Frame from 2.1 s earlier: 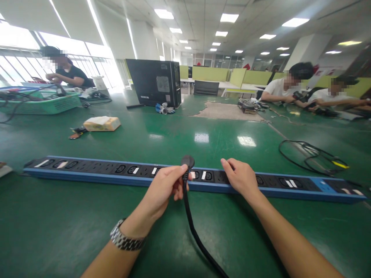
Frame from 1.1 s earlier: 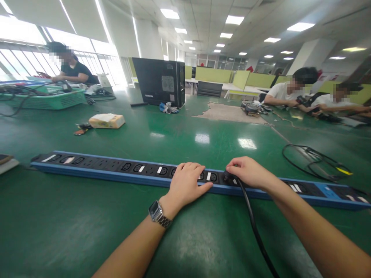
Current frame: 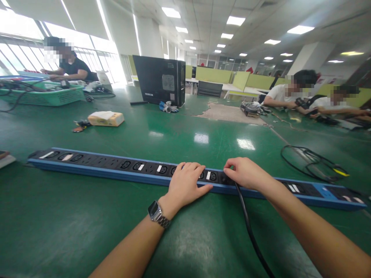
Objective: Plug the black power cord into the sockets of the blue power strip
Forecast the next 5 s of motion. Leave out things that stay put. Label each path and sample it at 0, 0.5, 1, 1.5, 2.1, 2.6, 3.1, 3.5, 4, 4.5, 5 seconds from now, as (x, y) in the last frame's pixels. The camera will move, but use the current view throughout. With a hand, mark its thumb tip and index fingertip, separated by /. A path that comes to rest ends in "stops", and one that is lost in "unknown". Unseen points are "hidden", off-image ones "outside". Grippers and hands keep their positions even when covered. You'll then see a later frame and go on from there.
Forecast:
black power cord with plug: (246, 219) (242, 219) (237, 220) (240, 222) (335, 221) (325, 224) (318, 224) (312, 225) (319, 227) (365, 229) (363, 230)
right hand: (226, 169)/(225, 173) (224, 171)/(224, 174) (224, 173)/(225, 175) (227, 168)/(227, 170) (282, 177)/(281, 178) (284, 182)/(286, 182) unknown

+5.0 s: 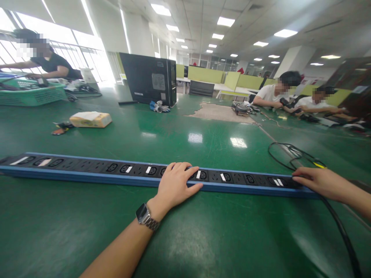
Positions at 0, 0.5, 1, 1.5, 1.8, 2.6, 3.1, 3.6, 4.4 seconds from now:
black power cord with plug: (334, 216) (331, 215) (336, 214) (341, 213) (342, 215) (348, 220) (346, 209) (319, 211) hidden

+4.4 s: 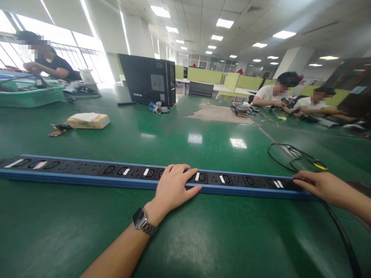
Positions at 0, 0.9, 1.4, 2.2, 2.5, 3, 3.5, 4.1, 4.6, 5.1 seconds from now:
black power cord with plug: hidden (302, 216) (301, 220) (267, 209) (239, 215) (230, 218) (227, 216) (151, 218) (174, 222) (173, 212)

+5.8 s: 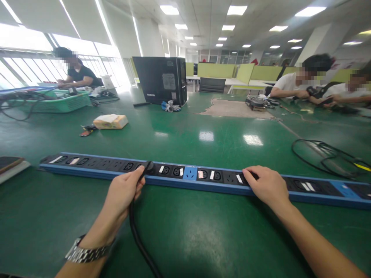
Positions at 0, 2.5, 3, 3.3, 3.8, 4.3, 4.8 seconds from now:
black power cord with plug: (132, 219) hidden (58, 222) (71, 213) (150, 203) (137, 222) (140, 220)

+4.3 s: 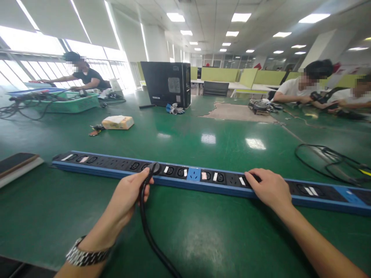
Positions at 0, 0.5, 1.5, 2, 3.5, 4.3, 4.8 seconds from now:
black power cord with plug: (143, 219) (145, 217) (182, 216) (189, 215) (239, 220) (243, 221) (245, 221)
left hand: (151, 169)/(152, 182) (156, 167)/(154, 181) (190, 169)/(192, 182) (194, 170)/(193, 186) (236, 176)/(240, 192) (239, 179)/(240, 197) (224, 177)/(225, 172)
right hand: (247, 174)/(247, 176) (247, 174)/(247, 176) (247, 174)/(247, 176) (248, 174)/(247, 176) (247, 173)/(247, 176) (239, 169)/(237, 173) (230, 172)/(236, 178)

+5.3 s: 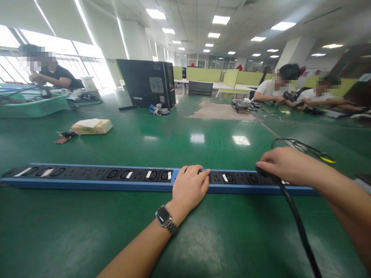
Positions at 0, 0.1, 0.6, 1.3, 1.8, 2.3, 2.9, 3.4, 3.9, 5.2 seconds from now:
black power cord with plug: (296, 214) (309, 216) (305, 214) (293, 212) (332, 207) (349, 218) (354, 219) (346, 223) (369, 219) (359, 217)
right hand: (257, 164)/(262, 170) (270, 171)/(276, 179) (267, 170)/(269, 177) (264, 172)/(268, 176) (299, 158)/(307, 170) (303, 172)/(305, 174) (300, 170)/(304, 177) (298, 174)/(301, 178) (313, 165)/(313, 167) (313, 171)/(315, 173)

